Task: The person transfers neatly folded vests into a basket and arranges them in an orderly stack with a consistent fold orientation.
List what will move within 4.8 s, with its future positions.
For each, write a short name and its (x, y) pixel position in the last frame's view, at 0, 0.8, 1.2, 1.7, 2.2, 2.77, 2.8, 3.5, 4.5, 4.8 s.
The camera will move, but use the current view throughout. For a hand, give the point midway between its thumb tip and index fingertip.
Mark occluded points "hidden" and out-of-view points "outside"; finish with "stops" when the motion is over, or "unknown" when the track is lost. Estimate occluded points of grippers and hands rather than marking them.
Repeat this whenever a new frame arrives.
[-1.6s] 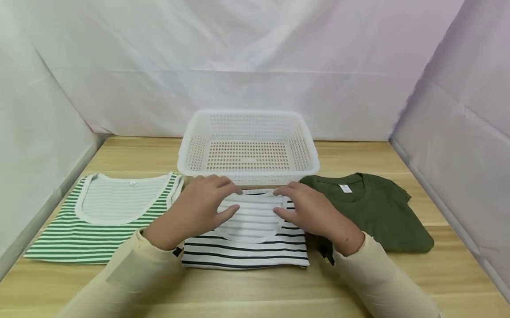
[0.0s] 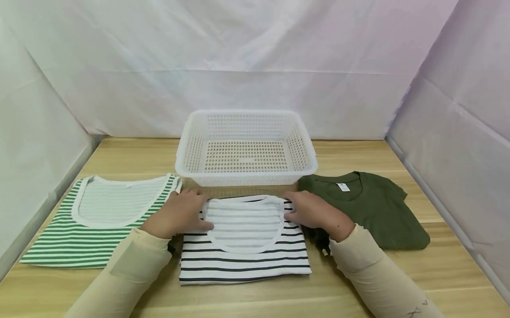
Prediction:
black-and-white striped vest: (245, 241) (244, 244) (243, 243) (241, 241) (244, 237) (244, 234) (244, 234) (245, 236) (245, 214) (248, 191)
left hand: (211, 212) (204, 211) (202, 215) (206, 212) (206, 215) (203, 217) (203, 219) (211, 225) (208, 206) (206, 184)
right hand: (284, 211) (284, 216) (279, 213) (281, 220) (280, 211) (281, 209) (281, 209) (280, 216) (281, 194) (291, 170)

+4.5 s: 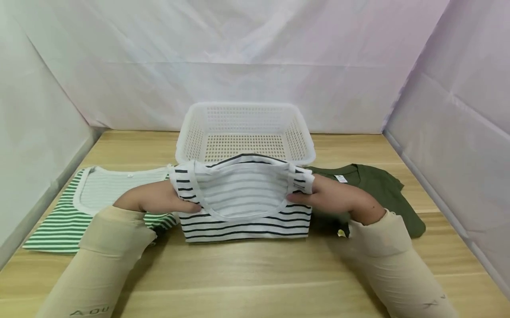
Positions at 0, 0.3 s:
black-and-white striped vest: (244, 203) (247, 181)
left hand: (208, 195) (206, 173)
right hand: (279, 183) (289, 159)

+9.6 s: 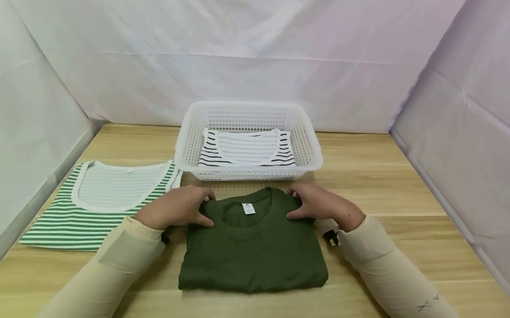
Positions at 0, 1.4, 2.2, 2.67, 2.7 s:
left hand: (212, 216) (211, 216) (212, 227) (209, 234) (209, 234)
right hand: (287, 210) (285, 216) (288, 221) (296, 228) (296, 228)

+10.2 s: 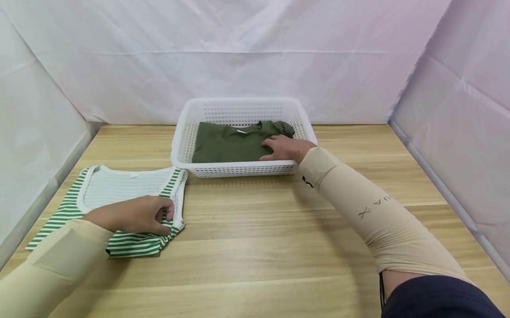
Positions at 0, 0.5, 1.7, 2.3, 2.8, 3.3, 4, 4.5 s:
green-and-white striped vest: (114, 202) (127, 217) (207, 222) (229, 223) (238, 225) (236, 237) stops
left hand: (167, 229) (186, 243) (257, 251) (275, 254) (289, 253) (257, 230) (193, 194) (195, 192)

